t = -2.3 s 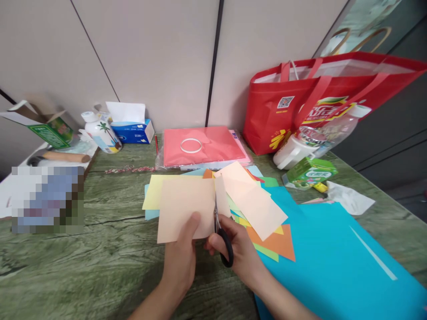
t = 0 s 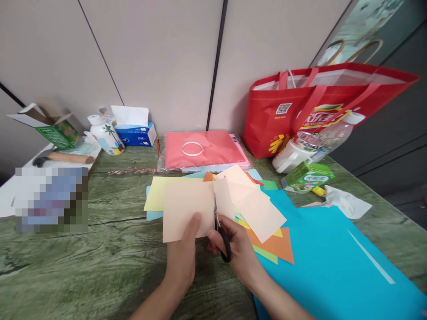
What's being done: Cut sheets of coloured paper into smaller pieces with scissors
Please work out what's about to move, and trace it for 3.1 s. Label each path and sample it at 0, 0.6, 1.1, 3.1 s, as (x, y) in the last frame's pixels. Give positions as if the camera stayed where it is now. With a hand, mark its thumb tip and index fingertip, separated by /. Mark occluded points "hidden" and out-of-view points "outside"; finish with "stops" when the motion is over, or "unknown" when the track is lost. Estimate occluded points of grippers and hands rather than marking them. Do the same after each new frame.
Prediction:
black-handled scissors: (220, 230) (220, 231) (247, 210) (248, 207)
peach paper sheet: (189, 210) (180, 205) (173, 201) (184, 195)
left hand: (199, 213)/(196, 214) (188, 208)/(179, 200) (191, 203)/(193, 205) (164, 197)/(168, 188)
right hand: (205, 232)/(212, 235) (207, 232)/(206, 227) (237, 207)/(243, 200) (234, 206)/(241, 200)

